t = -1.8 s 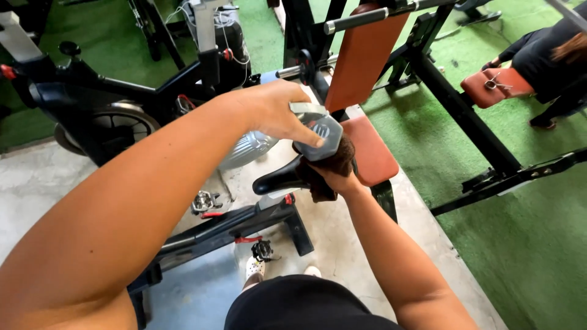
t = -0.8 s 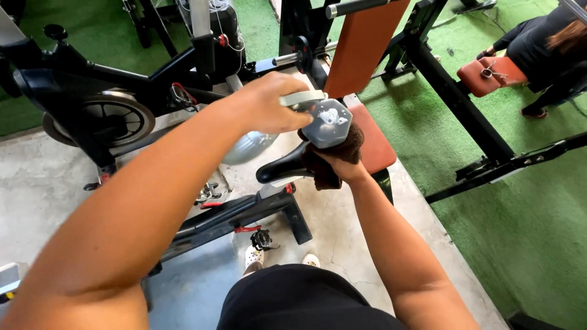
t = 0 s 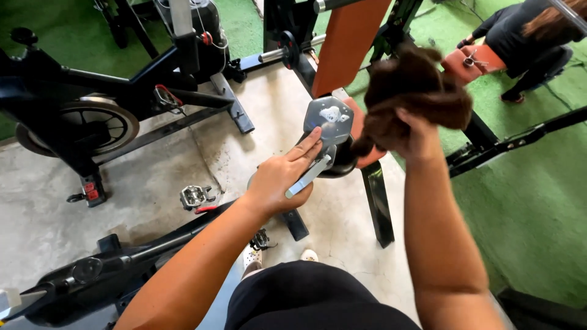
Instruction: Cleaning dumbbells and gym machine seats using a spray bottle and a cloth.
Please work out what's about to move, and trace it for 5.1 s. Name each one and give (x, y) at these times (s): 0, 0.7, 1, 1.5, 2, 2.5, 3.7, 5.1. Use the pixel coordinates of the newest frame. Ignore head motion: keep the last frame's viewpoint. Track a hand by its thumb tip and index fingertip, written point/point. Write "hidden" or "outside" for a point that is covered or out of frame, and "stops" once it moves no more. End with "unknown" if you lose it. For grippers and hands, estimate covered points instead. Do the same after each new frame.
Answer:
gray hexagonal dumbbell: (327, 128) (323, 125) (328, 122) (320, 123) (329, 130) (325, 126) (348, 134) (333, 121)
gray ribbed spray bottle: (293, 188) (295, 185) (295, 183) (292, 182) (287, 164) (289, 173) (308, 183) (328, 190)
dark brown cloth: (413, 94) (330, 70) (375, 104) (328, 83) (387, 111) (370, 117) (380, 136) (348, 129)
left hand: (305, 182)/(320, 149) (303, 178)/(319, 139) (305, 175)/(322, 140) (301, 175)/(318, 137) (298, 164)/(322, 119) (304, 172)/(325, 126) (327, 169)/(336, 131) (341, 169)/(335, 129)
right hand: (402, 115)/(379, 109) (329, 86)/(329, 81) (374, 94)/(366, 93) (321, 98)/(323, 86) (374, 99)/(372, 101) (346, 118)/(356, 106) (401, 109)/(389, 111) (331, 153)/(317, 129)

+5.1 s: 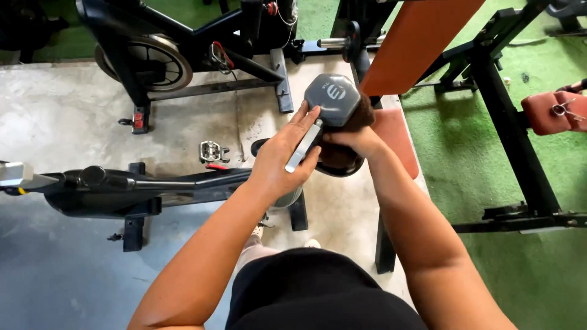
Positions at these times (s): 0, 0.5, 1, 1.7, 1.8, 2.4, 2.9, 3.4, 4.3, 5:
gray hexagonal dumbbell: (332, 105) (346, 109) (333, 113) (326, 123) (325, 125) (323, 109) (309, 112) (324, 111) hidden (319, 108)
gray ribbed spray bottle: (293, 168) (278, 147) (286, 159) (293, 165) (291, 164) (284, 163) (271, 156) (275, 158) (281, 160) (282, 162)
dark brown cloth: (354, 124) (355, 142) (341, 152) (300, 75) (295, 83) (358, 93) (319, 81) (372, 108) (355, 67) (360, 115)
left hand: (315, 153)/(318, 107) (306, 139)/(326, 94) (297, 155)/(321, 113) (300, 159)/(313, 118) (298, 158)/(312, 117) (296, 159)/(316, 114) (292, 152)/(312, 108) (294, 156)/(320, 116) (292, 158)/(319, 132) (291, 162)/(319, 122)
right hand: (327, 142)/(323, 114) (325, 119)/(339, 103) (307, 145)/(322, 123) (289, 98)/(308, 90) (291, 100)/(313, 92) (358, 85)/(344, 80) (318, 99)/(316, 84) (378, 89)/(359, 77) (334, 71)/(350, 73) (374, 55)/(368, 84)

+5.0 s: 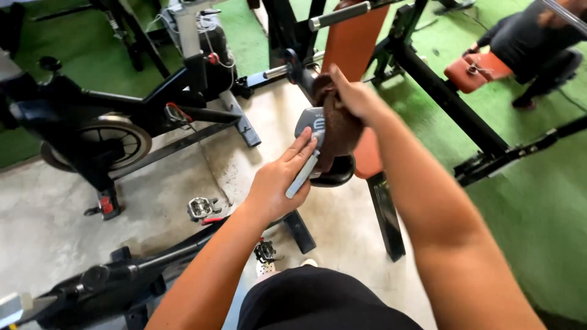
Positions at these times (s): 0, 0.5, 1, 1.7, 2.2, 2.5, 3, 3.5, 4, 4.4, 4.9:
gray hexagonal dumbbell: (312, 128) (318, 134) (316, 145) (313, 159) (317, 118) (317, 124) (319, 126) (320, 137) (294, 148) (311, 131) (307, 127)
gray ribbed spray bottle: (295, 186) (295, 185) (292, 178) (292, 180) (287, 174) (284, 172) (285, 175) (278, 171) (256, 177) (269, 166) (262, 160)
dark brown cloth: (338, 124) (327, 73) (292, 123) (319, 117) (345, 127) (321, 163) (326, 156) (381, 144) (322, 116) (360, 115) (352, 124)
left hand: (303, 184)/(317, 140) (308, 175)/(316, 134) (301, 178)/(311, 141) (302, 175)/(311, 142) (297, 172)/(315, 129) (295, 171)/(314, 130) (297, 174)/(317, 132) (290, 171)/(313, 130) (275, 166)/(292, 118) (285, 168)/(311, 128) (279, 161)/(304, 124)
right hand: (333, 71)/(333, 96) (336, 70)/(341, 37) (296, 87)/(303, 98) (306, 127)/(311, 92) (355, 126)/(347, 111) (310, 171)/(327, 149) (301, 155)/(323, 133) (404, 136)/(383, 127) (311, 108)/(319, 87) (360, 96)/(372, 84) (351, 126)/(364, 110)

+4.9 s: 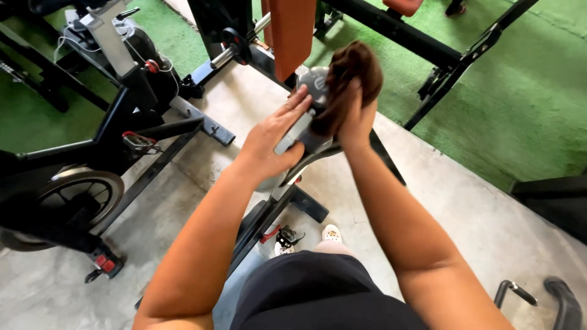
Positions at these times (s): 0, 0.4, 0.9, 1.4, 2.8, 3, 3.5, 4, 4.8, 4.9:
gray hexagonal dumbbell: (316, 99) (309, 99) (319, 107) (324, 128) (338, 104) (343, 100) (332, 126) (335, 98) (334, 104) (327, 104)
gray ribbed spray bottle: (282, 151) (266, 149) (287, 159) (267, 223) (317, 157) (319, 151) (319, 163) (333, 159) (342, 178) (340, 180)
dark brown cloth: (350, 81) (352, 165) (326, 140) (343, 133) (349, 138) (385, 126) (320, 82) (365, 69) (324, 68) (322, 67)
left hand: (298, 145)/(311, 97) (284, 134)/(291, 87) (298, 156)/(314, 110) (274, 207)/(278, 169) (326, 154)/(347, 113) (329, 148)/(351, 105) (324, 152)/(329, 123) (336, 154)/(336, 105) (346, 149)/(330, 108) (346, 148)/(328, 105)
right hand: (352, 83)/(356, 62) (348, 151)/(329, 141) (318, 117)/(302, 109) (340, 91)/(324, 89) (337, 141)/(345, 119) (383, 119)/(386, 108) (315, 84)/(307, 62) (373, 48)/(355, 53) (340, 51)/(319, 54) (336, 52)/(319, 52)

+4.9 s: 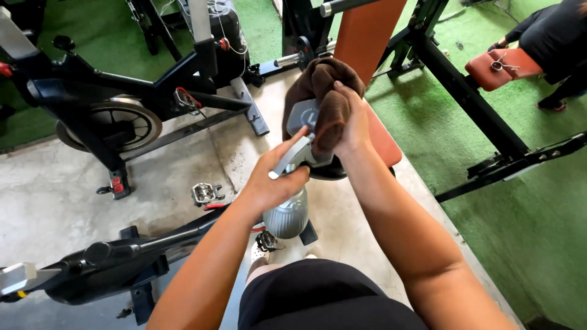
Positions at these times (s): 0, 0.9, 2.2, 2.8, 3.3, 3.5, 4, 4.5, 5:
gray hexagonal dumbbell: (306, 125) (322, 133) (307, 124) (307, 118) (314, 120) (317, 121) (324, 123) (312, 130) (320, 131)
gray ribbed spray bottle: (287, 197) (287, 172) (278, 182) (282, 171) (281, 186) (285, 188) (293, 173) (290, 183) (266, 173)
dark brown cloth: (326, 93) (367, 97) (329, 136) (323, 176) (289, 107) (297, 124) (368, 120) (330, 120) (324, 185)
left hand: (306, 172)/(308, 127) (300, 169)/(322, 126) (295, 171)/(316, 151) (304, 154)/(313, 123) (317, 163)/(322, 132) (314, 164)/(320, 137) (316, 161)/(331, 135) (315, 170)/(327, 151) (298, 162)/(320, 147)
right hand: (341, 85)/(330, 80) (383, 73)/(368, 70) (325, 125)/(327, 104) (324, 173)/(325, 154) (284, 139)/(279, 101) (277, 113)/(281, 96) (368, 111)/(357, 107) (317, 100)/(323, 86) (319, 165)/(327, 135)

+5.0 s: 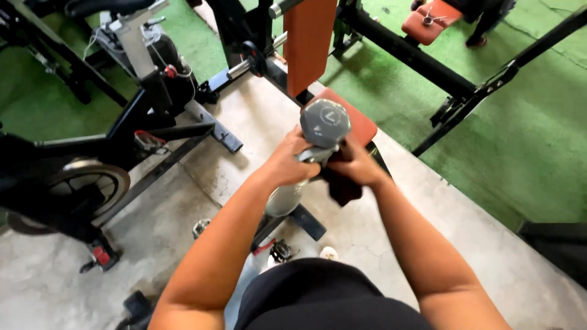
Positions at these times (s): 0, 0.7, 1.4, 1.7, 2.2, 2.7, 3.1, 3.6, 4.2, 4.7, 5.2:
gray hexagonal dumbbell: (324, 129) (307, 140) (303, 145) (302, 152) (302, 149) (303, 150) (305, 145) (321, 146) outside outside outside
gray ribbed spray bottle: (289, 188) (254, 190) (265, 184) (274, 181) (275, 176) (261, 192) (273, 191) (348, 215) outside outside outside
dark brown cloth: (342, 179) (336, 183) (334, 178) (335, 173) (336, 175) (329, 185) (337, 171) (352, 164) outside outside outside
left hand: (316, 167)/(332, 145) (277, 173)/(287, 163) (286, 169)/(302, 147) (283, 183)/(302, 159) (283, 180)/(299, 157) (284, 179)/(294, 164) (298, 168)/(302, 152) (349, 194)/(323, 168) outside outside outside
right hand: (331, 162)/(328, 130) (312, 169)/(314, 157) (314, 167)/(318, 153) (312, 155)/(311, 145) (311, 156)/(319, 139) (301, 165)/(312, 152) (308, 157)/(307, 145) (325, 143)/(313, 137) outside outside outside

